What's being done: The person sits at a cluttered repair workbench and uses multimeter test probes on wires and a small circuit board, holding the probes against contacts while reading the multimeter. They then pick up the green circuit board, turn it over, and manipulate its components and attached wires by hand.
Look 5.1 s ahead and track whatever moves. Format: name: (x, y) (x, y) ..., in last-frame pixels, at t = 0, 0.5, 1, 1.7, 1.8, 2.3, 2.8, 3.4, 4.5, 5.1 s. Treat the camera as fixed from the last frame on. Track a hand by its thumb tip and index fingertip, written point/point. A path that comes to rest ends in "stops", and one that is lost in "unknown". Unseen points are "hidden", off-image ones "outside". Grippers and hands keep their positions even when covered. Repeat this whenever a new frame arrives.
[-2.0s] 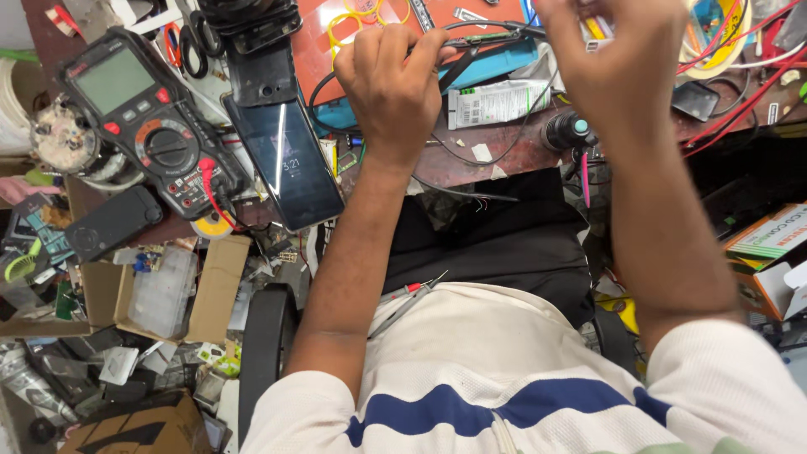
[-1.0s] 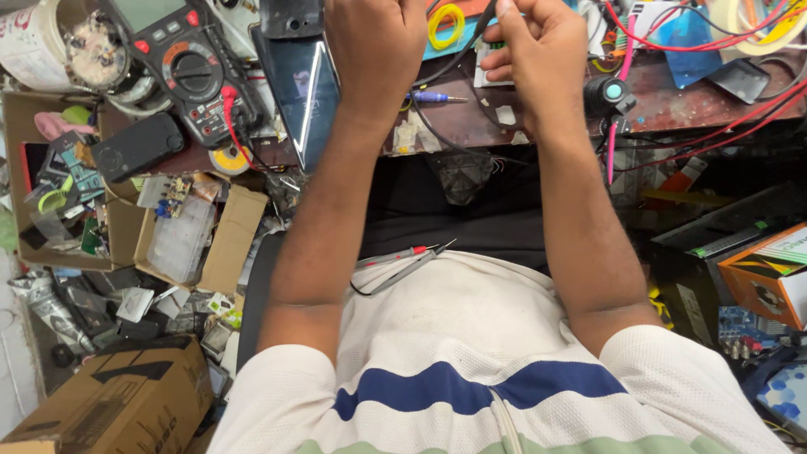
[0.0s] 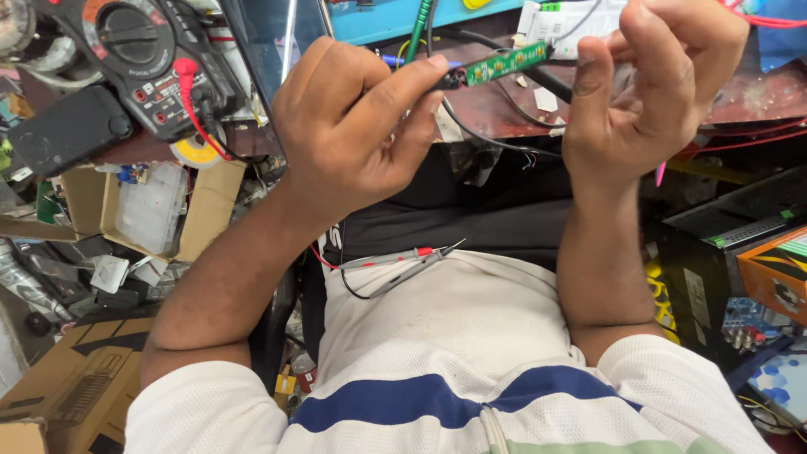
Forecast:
small green circuit board with attached black cable and casing: (504, 63) (506, 98) (510, 107) (508, 105) (508, 102) (512, 95) (510, 106) (516, 102) (521, 134) (519, 146)
left hand: (437, 92)/(437, 65) (426, 113)/(438, 84) (435, 117)/(441, 91) (432, 106)/(437, 78) (434, 108)/(439, 80) (448, 118)/(450, 84) (446, 119)/(449, 85) (439, 115)/(451, 87) (483, 155)/(492, 117) (483, 177)/(476, 156)
right hand: (584, 42)/(638, 6) (540, 102)/(553, 67) (537, 117)/(555, 82) (530, 120)/(554, 90) (532, 113)/(555, 85) (526, 101)/(544, 77) (510, 115)/(546, 91) (515, 111)/(552, 84) (560, 115)/(550, 128) (551, 125)/(548, 126)

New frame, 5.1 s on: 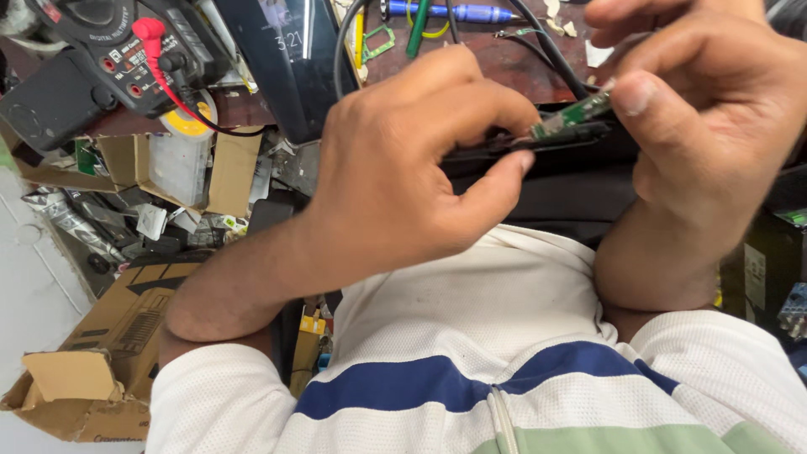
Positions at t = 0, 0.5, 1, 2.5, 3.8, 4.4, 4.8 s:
small green circuit board with attached black cable and casing: (571, 116) (526, 104) (525, 139) (540, 164) (531, 147) (529, 143) (519, 140)
left hand: (519, 156)/(512, 131) (474, 125)/(450, 121) (471, 161)/(439, 159) (489, 188)/(457, 166) (485, 174)/(447, 154) (475, 170)/(447, 153) (480, 168)/(447, 154)
right hand: (619, 88)/(613, 84) (567, 105)/(577, 80) (566, 135)/(583, 102) (596, 166)/(606, 132) (597, 125)/(619, 95) (679, 97)/(654, 91) (620, 129)/(624, 88)

